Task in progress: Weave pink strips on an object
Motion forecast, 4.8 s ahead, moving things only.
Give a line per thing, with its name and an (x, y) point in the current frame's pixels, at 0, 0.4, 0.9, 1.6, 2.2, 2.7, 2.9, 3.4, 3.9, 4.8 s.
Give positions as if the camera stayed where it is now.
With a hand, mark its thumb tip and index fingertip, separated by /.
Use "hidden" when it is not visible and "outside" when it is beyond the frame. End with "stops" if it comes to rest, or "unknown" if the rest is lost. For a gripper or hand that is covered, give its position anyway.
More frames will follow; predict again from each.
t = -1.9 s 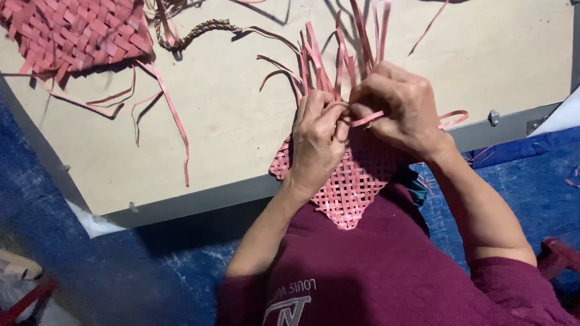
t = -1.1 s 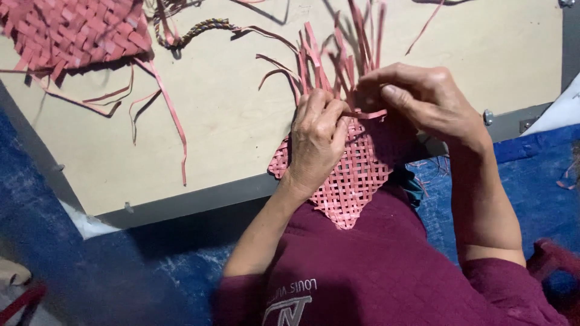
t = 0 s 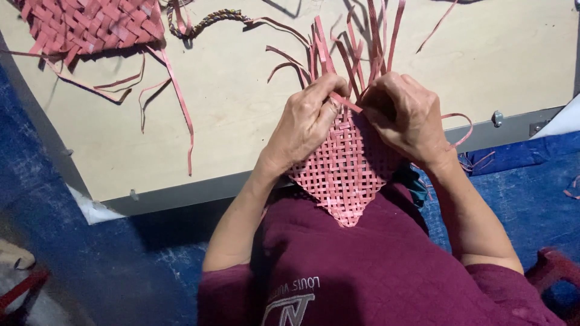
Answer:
pink open-lattice woven piece with loose strips: (348, 151) (347, 150) (353, 151) (365, 150) (358, 148) (353, 148) (352, 148) (349, 144) (352, 144) (355, 141)
left hand: (335, 102)/(352, 97) (343, 101)/(352, 102) (347, 107)/(353, 99) (337, 85)/(344, 74) (353, 90)/(349, 86) (361, 94)/(354, 93) (365, 104)/(357, 91) (354, 93)/(357, 90) (352, 99)/(356, 96) (363, 120)/(356, 97)
right hand: (368, 108)/(374, 91) (362, 101)/(357, 99) (365, 106)/(354, 100) (366, 105)/(362, 98) (373, 98)/(367, 97) (371, 106)/(365, 97) (356, 98)/(364, 97) (373, 112)/(374, 99) (384, 89)/(382, 90) (382, 97)/(379, 97)

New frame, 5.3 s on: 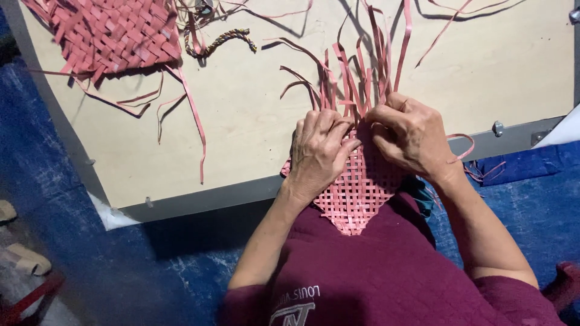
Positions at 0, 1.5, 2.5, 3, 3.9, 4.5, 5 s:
left hand: (359, 141)/(351, 126) (368, 133)/(375, 116) (358, 127)/(359, 118) (356, 120)/(357, 119) (365, 123)/(368, 129) (350, 134)/(348, 124) (351, 137)/(350, 103)
right hand: (380, 128)/(371, 124) (398, 125)/(404, 122) (412, 110)/(402, 105) (370, 125)/(371, 120) (383, 134)/(375, 133) (377, 125)/(373, 129) (387, 126)/(365, 120)

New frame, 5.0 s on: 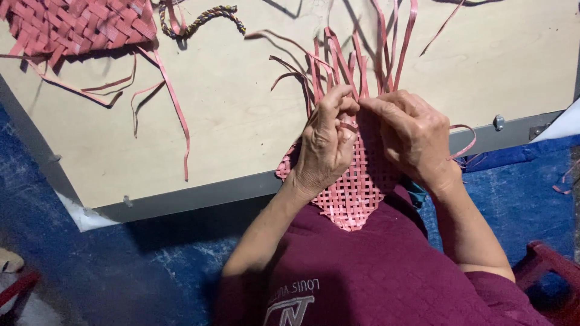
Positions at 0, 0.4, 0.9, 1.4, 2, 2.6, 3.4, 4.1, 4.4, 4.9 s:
left hand: (348, 125)/(348, 88) (352, 125)/(360, 90) (368, 132)/(373, 94) (363, 130)/(364, 102) (358, 130)/(366, 116) (358, 120)/(362, 120) (345, 118)/(358, 116) (359, 112)/(361, 105) (349, 86)/(348, 74) (350, 118)/(377, 105)
right hand: (386, 113)/(363, 106) (390, 105)/(378, 104) (372, 111)/(366, 107) (363, 107)/(360, 100) (378, 138)/(386, 132) (378, 141)/(378, 139) (377, 114)/(372, 112) (380, 120)/(375, 116) (378, 118)/(374, 115) (377, 124)/(384, 109)

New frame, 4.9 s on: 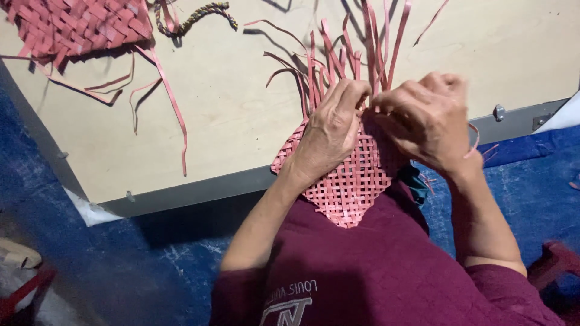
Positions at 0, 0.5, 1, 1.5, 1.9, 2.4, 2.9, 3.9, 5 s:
left hand: (344, 110)/(369, 96) (369, 109)/(370, 101) (369, 115)/(377, 78) (365, 105)/(363, 101) (376, 110)/(373, 107) (361, 108)/(370, 108) (371, 104)/(370, 107) (368, 104)/(368, 105) (369, 95)/(377, 97)
right hand: (371, 116)/(378, 100) (408, 115)/(405, 99) (375, 81)/(387, 74) (389, 112)/(399, 121) (378, 133)/(386, 140) (399, 100)/(398, 98) (388, 103)/(404, 109) (381, 93)/(387, 77) (405, 94)/(417, 86)

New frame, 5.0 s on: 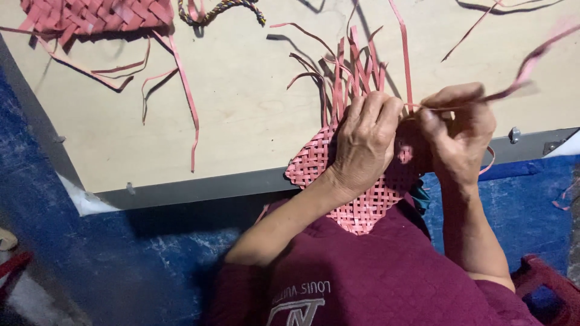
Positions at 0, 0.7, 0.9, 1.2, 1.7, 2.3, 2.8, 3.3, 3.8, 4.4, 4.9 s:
pink open-lattice woven piece with loose strips: (361, 160) (365, 166) (369, 165) (371, 166) (368, 165) stops
left hand: (388, 106)/(396, 109) (399, 117)/(400, 111) (395, 116)/(403, 109) (394, 120)/(405, 116) (411, 129)/(408, 128) (410, 126)/(407, 124) (414, 138)/(407, 123) (401, 120)/(399, 123) (401, 122)/(407, 122) (386, 125)/(410, 99) (384, 108)/(367, 64)
right hand: (424, 109)/(437, 102) (573, 147)/outside (498, 94)/(507, 71) (439, 101)/(437, 88) (418, 105)/(418, 103) (430, 117)/(428, 113) (423, 130)/(409, 130) (450, 129)/(421, 122) (422, 125)/(405, 124) (409, 118)/(417, 107) (407, 123)/(413, 120)

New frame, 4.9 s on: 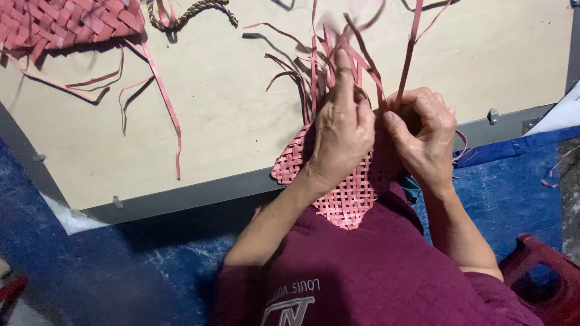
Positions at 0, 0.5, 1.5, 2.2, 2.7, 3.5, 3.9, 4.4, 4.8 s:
left hand: (361, 100)/(339, 56) (360, 101)/(357, 63) (361, 94)/(364, 72) (368, 97)/(371, 97) (369, 77)/(378, 107) (376, 127)/(387, 103) (368, 101)/(347, 99) (357, 106)/(348, 114) (362, 103)/(350, 112)
right hand: (385, 113)/(390, 109) (388, 113)/(391, 108) (384, 105)/(393, 88) (390, 104)/(395, 101) (387, 109)/(388, 101) (384, 109)/(385, 109) (384, 123)/(386, 106) (385, 123)/(385, 106) (404, 117)/(396, 118)

